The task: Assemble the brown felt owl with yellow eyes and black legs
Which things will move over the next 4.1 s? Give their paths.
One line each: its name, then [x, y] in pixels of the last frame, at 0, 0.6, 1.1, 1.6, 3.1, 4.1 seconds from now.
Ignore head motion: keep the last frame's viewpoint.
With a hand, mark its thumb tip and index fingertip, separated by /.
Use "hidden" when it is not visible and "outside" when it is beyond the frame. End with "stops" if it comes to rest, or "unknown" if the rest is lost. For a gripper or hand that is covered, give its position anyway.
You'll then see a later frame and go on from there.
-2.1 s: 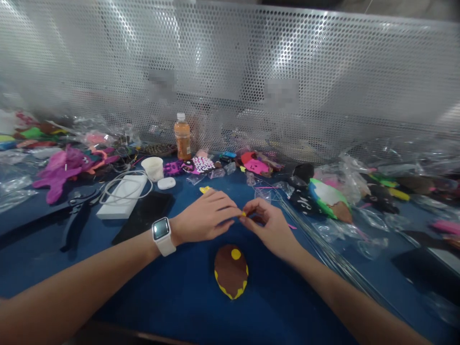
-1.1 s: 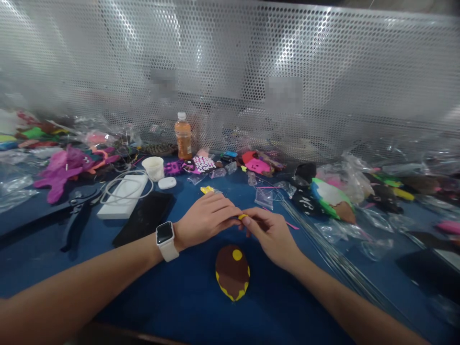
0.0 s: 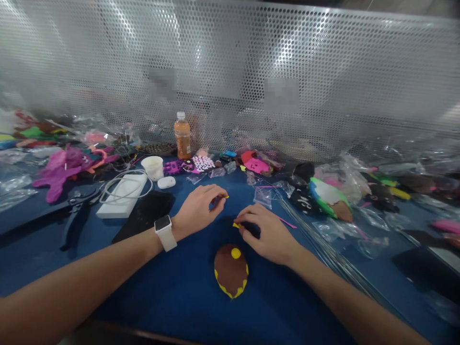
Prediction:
small clear bag of yellow clay: [207, 189] [207, 189] [209, 189] [231, 210] [229, 216] [229, 217]
left hand: [224, 200]/[227, 200] [232, 211]/[234, 213] [207, 193]/[213, 184] [234, 214]/[241, 212] [234, 226]/[241, 213] [238, 229]/[243, 214]
right hand: [241, 227]/[235, 226] [246, 215]/[241, 213] [246, 211]/[241, 208] [248, 211]/[241, 211] [245, 221]/[231, 214] [243, 226]/[237, 210]

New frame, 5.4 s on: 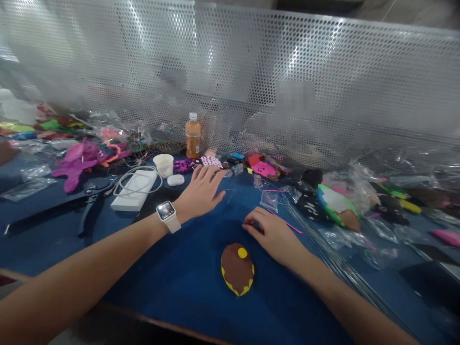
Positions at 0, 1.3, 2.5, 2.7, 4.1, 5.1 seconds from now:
left hand: [224, 192]/[225, 175] [247, 225]/[250, 221] [250, 227]/[255, 223] [250, 229]/[248, 226] [247, 233]/[241, 233] [246, 227]/[241, 230]
right hand: [245, 225]/[246, 229] [241, 229]/[256, 220] [248, 232]/[250, 213] [249, 230]/[244, 215] [239, 237]/[238, 217] [240, 233]/[241, 211]

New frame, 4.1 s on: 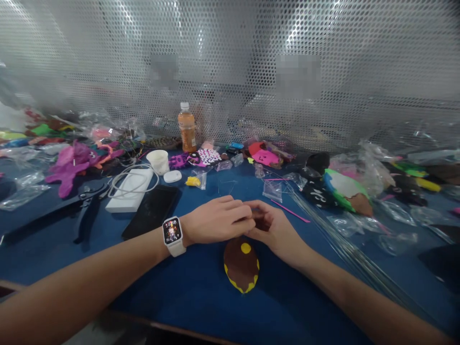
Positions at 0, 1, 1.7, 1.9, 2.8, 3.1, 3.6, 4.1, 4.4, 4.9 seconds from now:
left hand: [250, 227]/[243, 227] [248, 222]/[243, 224] [244, 221]/[251, 222] [245, 222]/[242, 224] [248, 225]/[247, 223] [248, 225]/[242, 224] [251, 229]/[245, 223] [251, 229]/[251, 219] [250, 230]/[255, 221] [242, 216]/[246, 210]
right hand: [241, 233]/[239, 210] [242, 228]/[243, 204] [245, 226]/[244, 206] [242, 229]/[243, 207] [244, 227]/[246, 204] [241, 229]/[242, 207] [242, 229]/[242, 205] [242, 228]/[241, 203] [243, 227]/[242, 204] [241, 228]/[242, 217]

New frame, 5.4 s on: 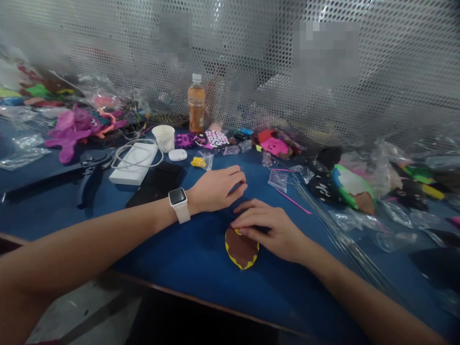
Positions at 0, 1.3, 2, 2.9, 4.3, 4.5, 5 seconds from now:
left hand: [246, 185]/[242, 187] [246, 187]/[241, 189] [246, 188]/[240, 191] [246, 188]/[239, 191] [273, 213]/[270, 201] [288, 229]/[276, 204] [291, 232]/[281, 206]
right hand: [239, 231]/[231, 230] [246, 239]/[234, 236] [248, 239]/[238, 241] [242, 241]/[233, 236] [314, 184]/[306, 171] [323, 182]/[314, 170] [328, 185]/[315, 171]

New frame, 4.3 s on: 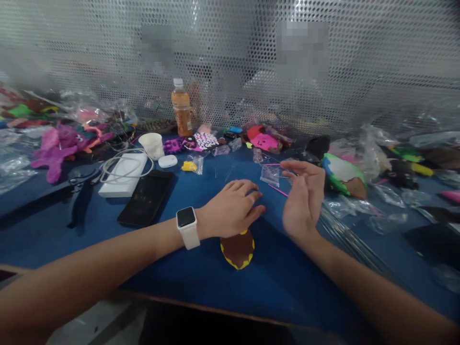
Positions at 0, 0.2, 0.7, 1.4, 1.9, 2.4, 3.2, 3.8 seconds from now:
left hand: [264, 209]/[261, 197] [281, 223]/[268, 199] [283, 226]/[273, 201] [230, 233]/[237, 226] [235, 232]/[236, 230] [235, 231]/[239, 229] [234, 231]/[239, 227] [234, 237]/[239, 229]
right hand: [298, 177]/[290, 164] [306, 174]/[297, 162] [310, 176]/[297, 164] [244, 231]/[240, 227] [246, 229]/[237, 224] [246, 227]/[240, 227] [254, 233]/[250, 234] [249, 238]/[242, 230]

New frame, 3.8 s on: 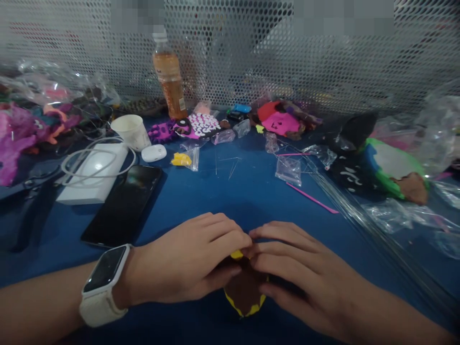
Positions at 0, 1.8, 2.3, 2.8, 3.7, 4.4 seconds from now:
small clear bag of black clay: [237, 116] [237, 116] [237, 116] [237, 116] [233, 102] [248, 201]
left hand: [240, 271]/[247, 259] [250, 277]/[252, 257] [249, 279]/[252, 256] [247, 277]/[252, 257] [229, 222]/[234, 213] [219, 192]/[225, 198]

